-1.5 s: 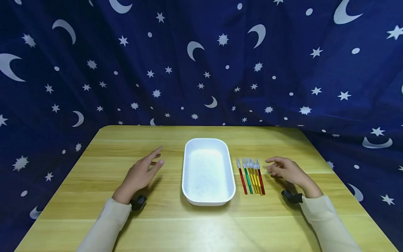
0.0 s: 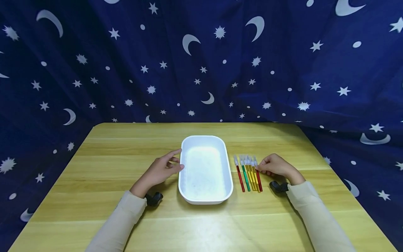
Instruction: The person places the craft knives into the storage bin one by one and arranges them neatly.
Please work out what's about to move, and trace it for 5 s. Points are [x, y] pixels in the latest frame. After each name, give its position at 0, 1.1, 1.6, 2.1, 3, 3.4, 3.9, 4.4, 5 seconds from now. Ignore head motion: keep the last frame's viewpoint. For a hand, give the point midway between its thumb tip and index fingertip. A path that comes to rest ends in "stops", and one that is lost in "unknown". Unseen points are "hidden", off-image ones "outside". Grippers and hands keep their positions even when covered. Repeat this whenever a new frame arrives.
red craft knife: [258, 176] [264, 172] [267, 170] [260, 164] [237, 159] [227, 155] [213, 154] [203, 157] [194, 160]
right hand: [265, 172] [268, 169] [270, 166] [265, 161] [242, 156] [231, 151] [217, 150] [205, 153] [197, 156]

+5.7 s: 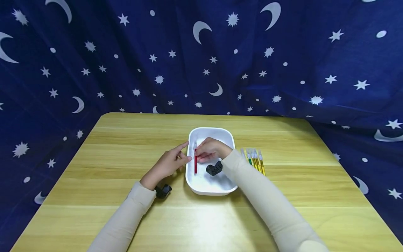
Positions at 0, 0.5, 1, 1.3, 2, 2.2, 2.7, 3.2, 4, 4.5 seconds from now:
right hand: [199, 155] [198, 158] [201, 156] [200, 149] [212, 144] [218, 143] [235, 143] [255, 139] [270, 146] [270, 156]

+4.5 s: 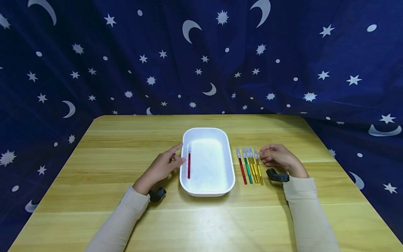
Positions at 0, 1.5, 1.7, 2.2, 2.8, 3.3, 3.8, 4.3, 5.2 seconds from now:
gold craft knife: [259, 169] [262, 166] [262, 164] [263, 156] [261, 152] [258, 149] [250, 149] [240, 149] [220, 148]
right hand: [265, 154] [266, 162] [266, 160] [267, 154] [265, 148] [262, 145] [254, 145] [243, 144] [223, 143]

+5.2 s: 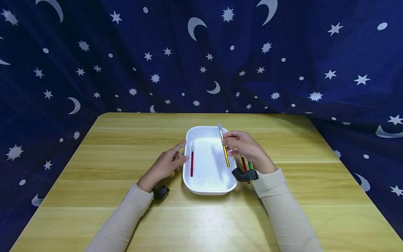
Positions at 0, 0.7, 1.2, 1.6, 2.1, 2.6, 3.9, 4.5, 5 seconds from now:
gold craft knife: [224, 147] [211, 148] [202, 151] [198, 153] [197, 157] stops
right hand: [227, 142] [214, 143] [205, 145] [201, 149] [200, 153] [199, 156] [197, 148] [201, 143] [206, 142]

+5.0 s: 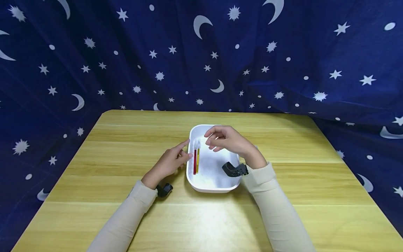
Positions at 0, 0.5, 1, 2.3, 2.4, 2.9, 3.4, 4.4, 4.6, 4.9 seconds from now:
right hand: [210, 141] [220, 138] [233, 137] [262, 138] [263, 139] [267, 143] [268, 149] [266, 158] [266, 160] [265, 161]

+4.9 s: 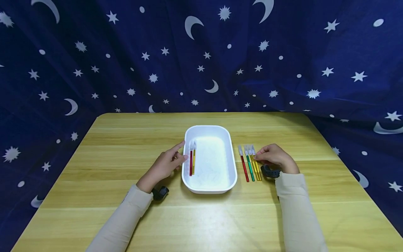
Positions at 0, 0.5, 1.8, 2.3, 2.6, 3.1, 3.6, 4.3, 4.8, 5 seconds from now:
gold craft knife: [257, 165] [259, 164] [261, 151] [258, 147] [254, 145] [246, 145] [232, 146] [217, 147] [207, 148] [204, 150]
right hand: [260, 160] [263, 161] [266, 150] [263, 143] [258, 140] [250, 138] [235, 140] [219, 140] [210, 142] [207, 144]

